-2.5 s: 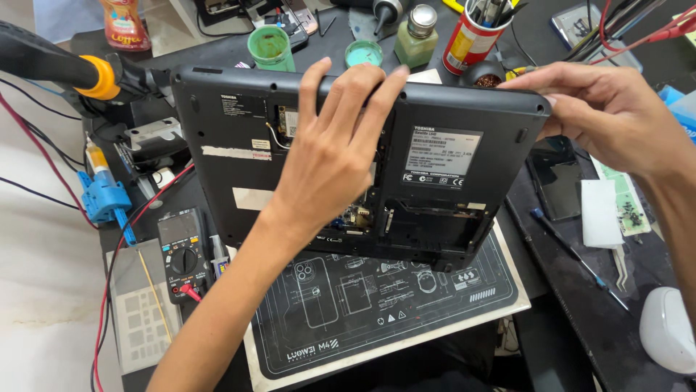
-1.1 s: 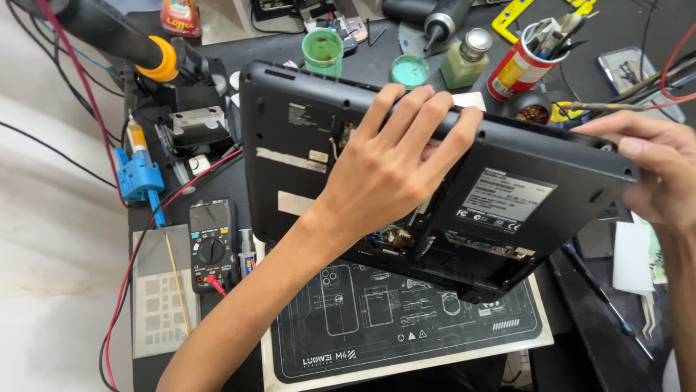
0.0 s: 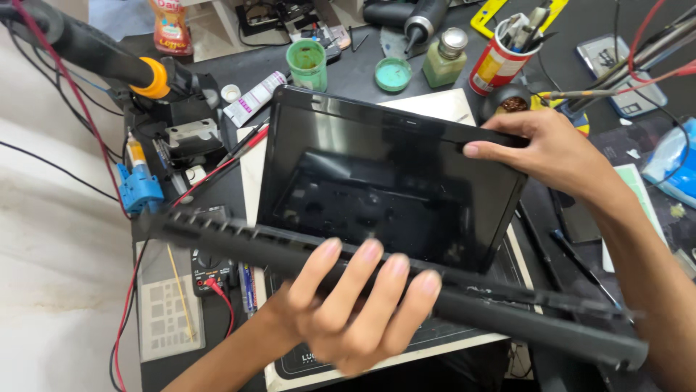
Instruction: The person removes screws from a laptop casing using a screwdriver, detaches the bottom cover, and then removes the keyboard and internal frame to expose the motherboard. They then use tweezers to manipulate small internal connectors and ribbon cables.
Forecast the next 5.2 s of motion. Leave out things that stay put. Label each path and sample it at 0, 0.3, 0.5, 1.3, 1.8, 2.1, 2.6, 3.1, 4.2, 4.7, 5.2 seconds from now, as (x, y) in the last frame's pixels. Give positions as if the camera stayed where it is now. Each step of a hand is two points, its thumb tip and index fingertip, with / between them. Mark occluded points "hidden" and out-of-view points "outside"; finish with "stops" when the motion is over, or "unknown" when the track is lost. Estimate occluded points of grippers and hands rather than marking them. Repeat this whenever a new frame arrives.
black Toshiba laptop: (386, 234) (378, 254) (376, 240) (370, 160) (361, 148) (363, 147) (364, 149) (375, 151) (387, 146) (389, 141) (392, 132)
black laptop palm rest frame: hidden (365, 299) (363, 307) (382, 223) (378, 216) stops
left hand: (411, 280)/(424, 276) (407, 353)/(413, 352) (400, 361)/(407, 372) (397, 289)/(411, 280) (368, 282)/(382, 242) (366, 280)/(378, 238) (367, 285)/(380, 239) (392, 299)/(391, 235) (350, 86)/(351, 33) unknown
right hand: (470, 153)/(478, 142) (442, 148)/(461, 133) (460, 132)/(476, 115) (474, 108)/(489, 90) (472, 61)/(482, 47) unknown

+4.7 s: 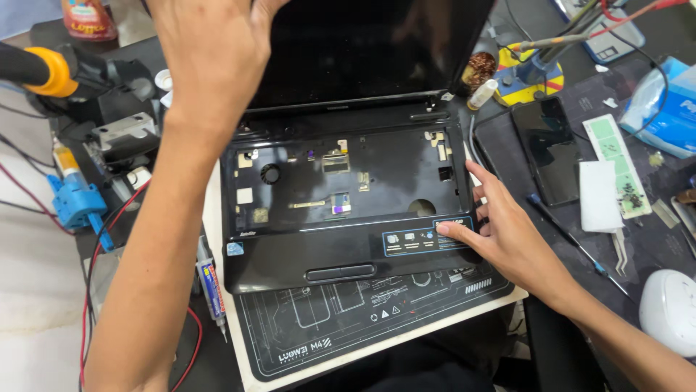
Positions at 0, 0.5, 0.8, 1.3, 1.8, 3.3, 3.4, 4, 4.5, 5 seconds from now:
black Toshiba laptop: (339, 125) (501, 170) stops
black laptop palm rest frame: (348, 203) (348, 203) (343, 204) (354, 201) (356, 201) (532, 186) (548, 195) outside outside outside
right hand: (441, 231)/(472, 165) (452, 209)/(466, 159) (443, 197)/(449, 179) (445, 188)/(458, 175) (460, 188)/(479, 142) outside/(667, 246) outside/(681, 260) outside outside outside

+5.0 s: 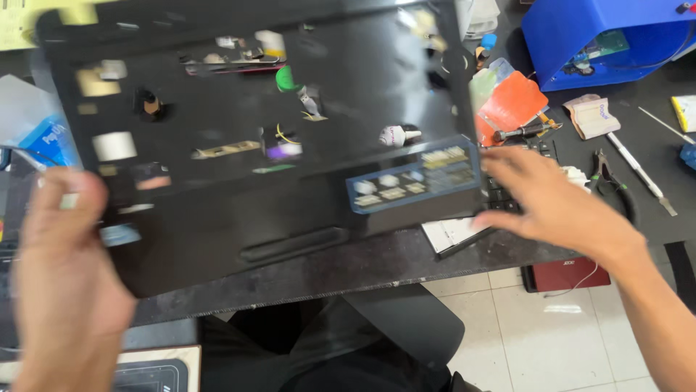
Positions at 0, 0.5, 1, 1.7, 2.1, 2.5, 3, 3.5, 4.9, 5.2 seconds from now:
black laptop palm rest frame: (272, 136) (267, 200) (253, 240) (361, 246) (356, 243) (355, 239) (354, 235) (349, 230) (354, 230) (325, 229)
black laptop keyboard: (506, 185) (468, 189) (494, 136) (375, 219) (369, 220) (366, 222) (363, 224) (359, 220) (360, 219) (324, 224)
left hand: (84, 180)/(89, 190) (102, 234)/(107, 246) (86, 281)/(96, 285) (235, 252)/(260, 244) (231, 253)/(256, 242) (228, 257)/(255, 246) (223, 258)/(252, 246) (225, 257)/(252, 242) (252, 257)/(255, 241) (214, 261)/(207, 238)
right hand: (485, 215)/(484, 160) (481, 231)/(470, 155) (520, 184)/(533, 106) (412, 270)/(404, 181) (390, 275)/(381, 189) (382, 269)/(374, 195) (378, 269)/(382, 200) (371, 260)/(379, 190) (384, 255)/(379, 208) (467, 184)/(483, 140)

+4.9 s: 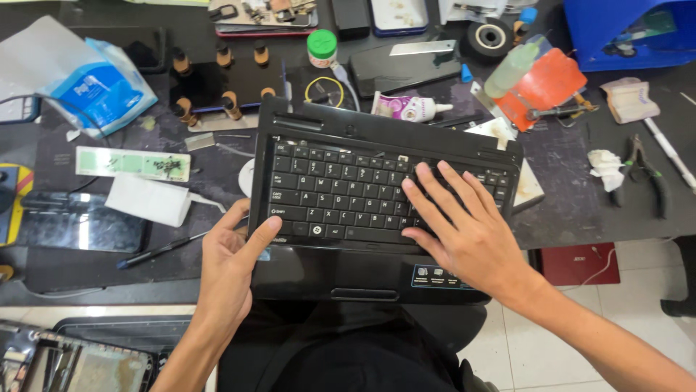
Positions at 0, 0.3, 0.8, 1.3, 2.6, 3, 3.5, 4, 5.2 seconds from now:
black laptop palm rest frame: (381, 205) (350, 200) (258, 166) (395, 233) (529, 188) (546, 191) (558, 199) (559, 196) (558, 208)
black laptop keyboard: (386, 194) (354, 192) (250, 149) (395, 201) (525, 163) (533, 169) (548, 177) (552, 175) (549, 183)
silver optical drive: (520, 169) (520, 169) (544, 136) outside (640, 165) (617, 158) (636, 167) (636, 160) (639, 165)
purple and white glue tube: (408, 108) (408, 108) (408, 108) (408, 108) (408, 108) (408, 108) (408, 108) (408, 108) (419, 88)
thin black pen-like tool: hidden hidden (386, 162) (386, 162) (386, 162) (386, 162) (386, 162) (370, 147) (469, 93)
left hand: (274, 220)/(278, 205) (236, 219)/(231, 196) (141, 216)/(136, 184) (288, 233)/(282, 211) (440, 199)/(435, 183) (432, 207)/(431, 182) (432, 207)/(440, 193) (421, 180)/(429, 153) (453, 158)/(478, 126)
right hand: (409, 235)/(410, 185) (513, 169)/(540, 121) (471, 203)/(524, 124) outside (566, 208)/(635, 138) (548, 192)/(614, 128) (482, 295)/(483, 237) (484, 276)/(504, 254) (489, 290)/(506, 276)

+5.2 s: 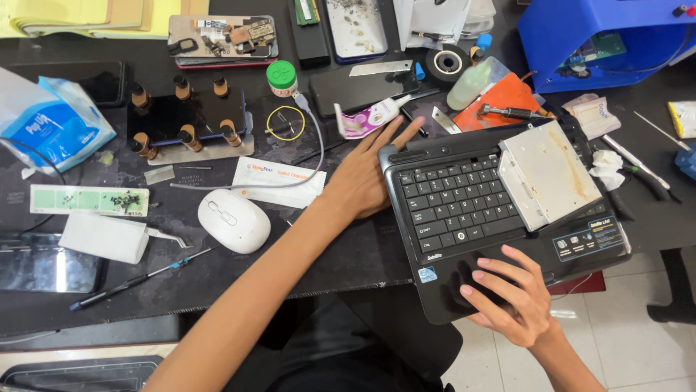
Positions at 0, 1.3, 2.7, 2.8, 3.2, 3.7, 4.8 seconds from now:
silver optical drive: (548, 174) (533, 181) hidden hidden hidden hidden hidden
left hand: (406, 180)/(425, 149) (335, 169)/(348, 141) outside outside outside outside outside
right hand: (453, 304)/(464, 288) (420, 312)/(428, 278) outside outside outside outside outside

